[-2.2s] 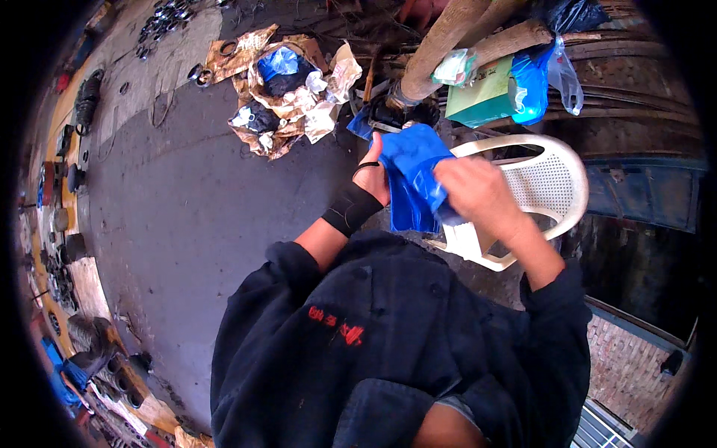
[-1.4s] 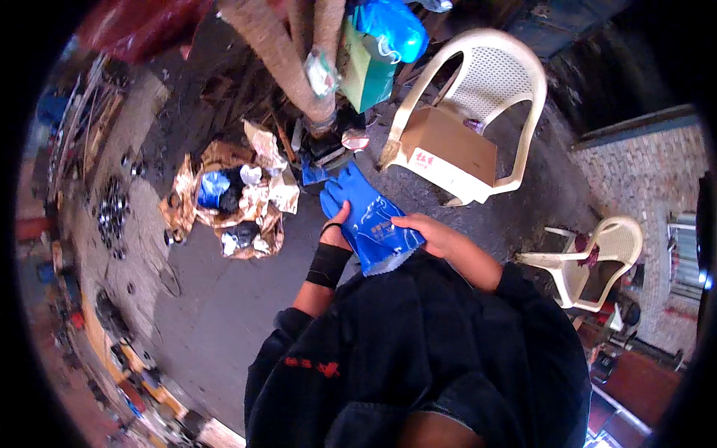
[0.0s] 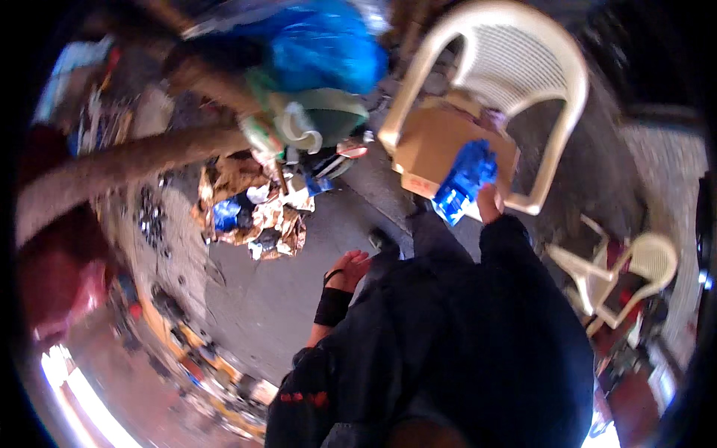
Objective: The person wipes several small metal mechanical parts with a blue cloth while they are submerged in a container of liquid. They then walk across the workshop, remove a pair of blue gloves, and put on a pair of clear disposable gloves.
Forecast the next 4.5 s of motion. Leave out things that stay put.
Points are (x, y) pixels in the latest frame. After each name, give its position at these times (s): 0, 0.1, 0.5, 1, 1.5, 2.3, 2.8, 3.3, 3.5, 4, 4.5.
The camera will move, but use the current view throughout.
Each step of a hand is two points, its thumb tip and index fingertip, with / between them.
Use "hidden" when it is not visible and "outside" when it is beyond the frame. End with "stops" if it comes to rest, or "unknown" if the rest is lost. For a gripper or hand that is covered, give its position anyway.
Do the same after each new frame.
pair of blue rubber gloves: (466, 181) (465, 181) (456, 192) stops
clear disposable glove: hidden hidden hidden hidden hidden (276, 115) (260, 117) (269, 119) (305, 140) (294, 144) (285, 148)
left hand: (345, 254)/(359, 251) (345, 251)/(359, 248) (336, 255)/(348, 251) (311, 238)/(322, 234) (285, 136)/(275, 130) (289, 131)/(273, 119) (291, 122)/(273, 112) (288, 128)/(268, 115) (284, 130)/(265, 116) (287, 131)/(268, 116) (302, 127)/(286, 103)
right hand: (473, 182)/(474, 179) (475, 181)/(475, 179) (316, 189)/(315, 183) (288, 125)/(284, 115) (288, 116)/(287, 109) (275, 107)/(287, 108) (259, 92)/(267, 92) (274, 69)/(282, 73) (290, 72)/(288, 68) (278, 132)/(288, 115) (240, 91)/(252, 87)

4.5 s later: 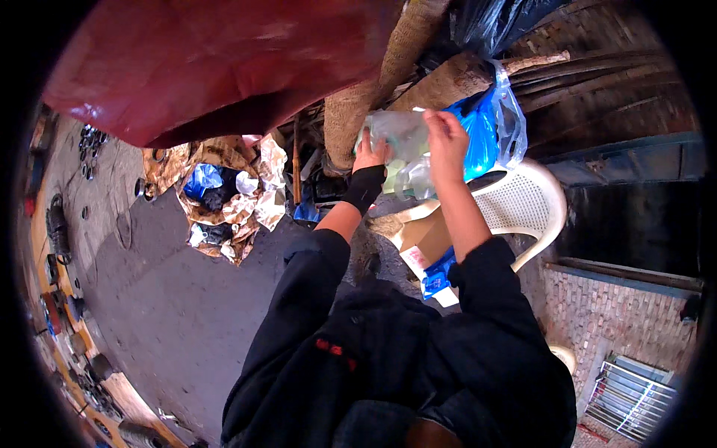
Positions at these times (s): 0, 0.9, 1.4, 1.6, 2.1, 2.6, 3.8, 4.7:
clear disposable glove: (417, 179) (506, 277) (512, 297) (503, 305) (485, 328) (487, 321) (499, 328) (458, 359)
clear disposable glove: (399, 134) (515, 222) (526, 245) (515, 244) (478, 255) (475, 323) (462, 372) (437, 364)
left hand: (381, 162)/(387, 135) (386, 146)/(377, 114) (385, 159)/(382, 120) (450, 180)/(424, 125) (447, 233)/(461, 225) (473, 347)/(489, 284) (464, 350)/(481, 348) (441, 354)/(436, 346)
right hand: (428, 112)/(428, 116) (575, 245)/(568, 240) (581, 267)/(571, 262) (569, 259)/(560, 249) (555, 268)/(539, 253) (540, 271)/(520, 268) (520, 323)/(509, 321) (492, 366)/(509, 337)

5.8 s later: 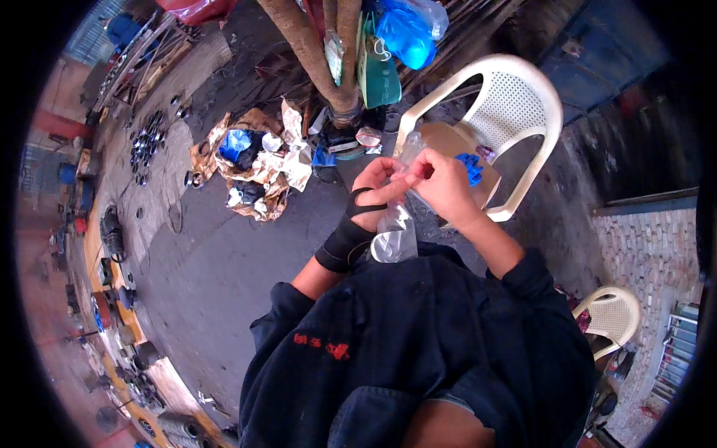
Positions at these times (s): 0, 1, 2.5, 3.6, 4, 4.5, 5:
clear disposable glove: (416, 155) hidden (429, 229) (416, 230) (425, 228) (422, 219) (422, 215)
clear disposable glove: (394, 224) (396, 186) (351, 189) (357, 190) (370, 189) (372, 198) (374, 199)
left hand: (407, 176)/(404, 169) (375, 182)/(373, 182) (337, 182)/(326, 162) (324, 177)/(327, 181) (336, 180)/(342, 187) (342, 187)/(350, 195) (350, 190)/(355, 192)
right hand: (404, 176)/(420, 173) (430, 182)/(432, 172) (393, 167)/(383, 196) (380, 195)/(377, 195) (392, 181)/(388, 183) (393, 180)/(396, 188) (397, 168)/(396, 179)

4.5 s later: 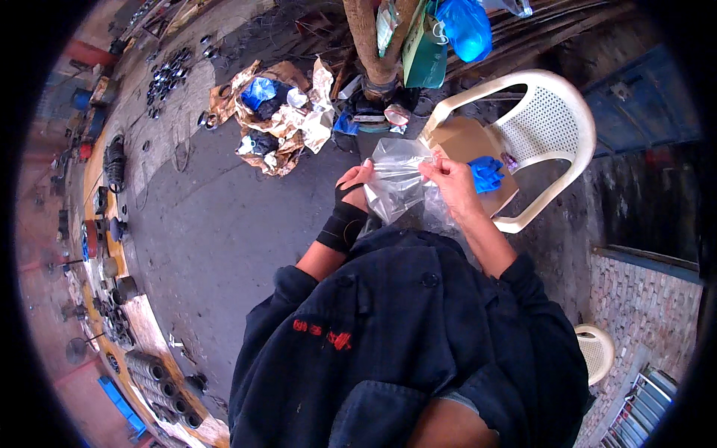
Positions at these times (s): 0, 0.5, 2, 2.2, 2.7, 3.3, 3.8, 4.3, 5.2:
clear disposable glove: (441, 213) (443, 208) (443, 211) (458, 230) (443, 214) (474, 212) (479, 214) hidden hidden
clear disposable glove: (395, 178) (397, 180) (394, 186) (390, 184) (387, 183) (413, 201) (401, 179) (415, 194) (418, 198)
left hand: (366, 159)/(373, 169) (374, 165)/(378, 168) (367, 165)/(371, 166) (361, 162)/(362, 163) (350, 159)/(341, 156) (407, 180)/(409, 181) (382, 181)/(377, 172) (387, 184)/(387, 175) (412, 189)/(414, 175)
right hand: (422, 166)/(423, 174) (430, 155)/(426, 166) (425, 155)/(425, 174) (430, 161)/(422, 184) (419, 179)/(427, 181) (406, 193)/(419, 189) (429, 176)/(437, 174) (428, 183)/(439, 185) (421, 172)/(426, 168)

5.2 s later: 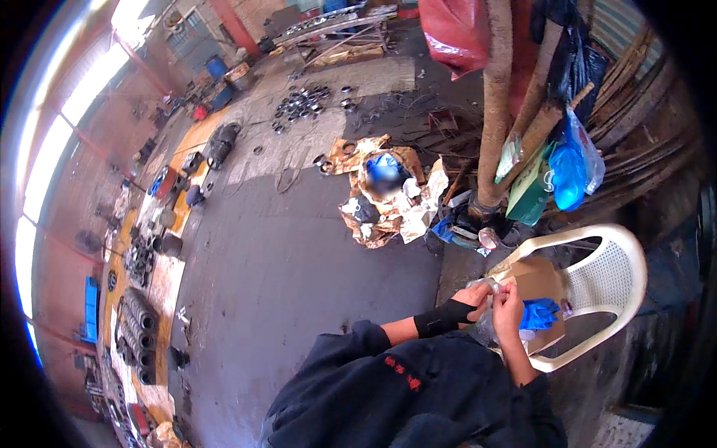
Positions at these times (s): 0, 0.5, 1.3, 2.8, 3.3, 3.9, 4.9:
clear disposable glove: hidden (523, 342) (521, 326) (535, 325) (541, 318) (535, 316) (526, 320)
clear disposable glove: (485, 314) (497, 288) (486, 269) (499, 268) (498, 233) (499, 234) (487, 219)
left hand: (484, 305)/(490, 294) (489, 291)/(498, 288) (485, 267)/(491, 251) (509, 268)/(510, 242) (493, 203)/(512, 193) (489, 198)/(516, 197) (458, 181)/(506, 176)
right hand: (496, 293)/(500, 292) (490, 302)/(495, 298) (478, 306)/(484, 304) (499, 285)/(505, 284) (505, 276)/(517, 267) (481, 272)/(504, 258) (476, 286)/(480, 289)

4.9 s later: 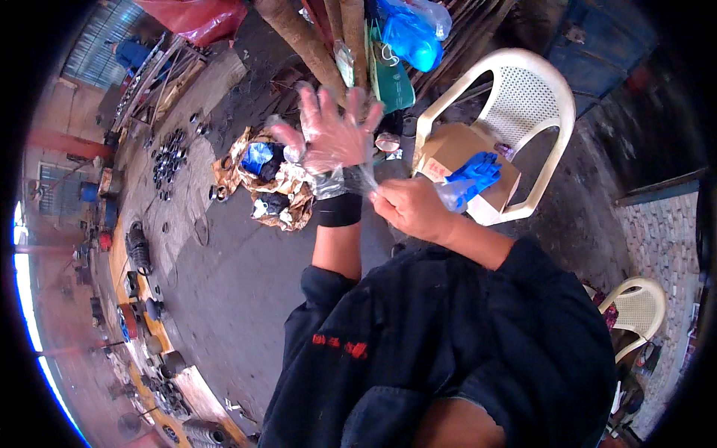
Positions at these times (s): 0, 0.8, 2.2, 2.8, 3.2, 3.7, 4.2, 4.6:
clear disposable glove: (453, 195) (445, 192) (416, 180) (430, 176) (447, 190) (476, 176) (484, 189) (489, 178)
clear disposable glove: (330, 137) (360, 161) (375, 207) (390, 214) (404, 213) (416, 208) (445, 221) (450, 217)
left hand: (278, 128)/(313, 86) (338, 132)/(346, 117) (405, 184)/(408, 179) (420, 191)/(408, 169) (431, 198)/(433, 179) (440, 196)/(437, 192) (473, 211)/(472, 202) (485, 213)/(485, 206)
right hand: (374, 202)/(382, 201) (365, 211)/(371, 208) (446, 117)/(438, 120) (446, 168)/(452, 167) (453, 181)/(459, 177) (442, 207)/(445, 197) (487, 173)/(480, 172) (507, 155)/(482, 155)

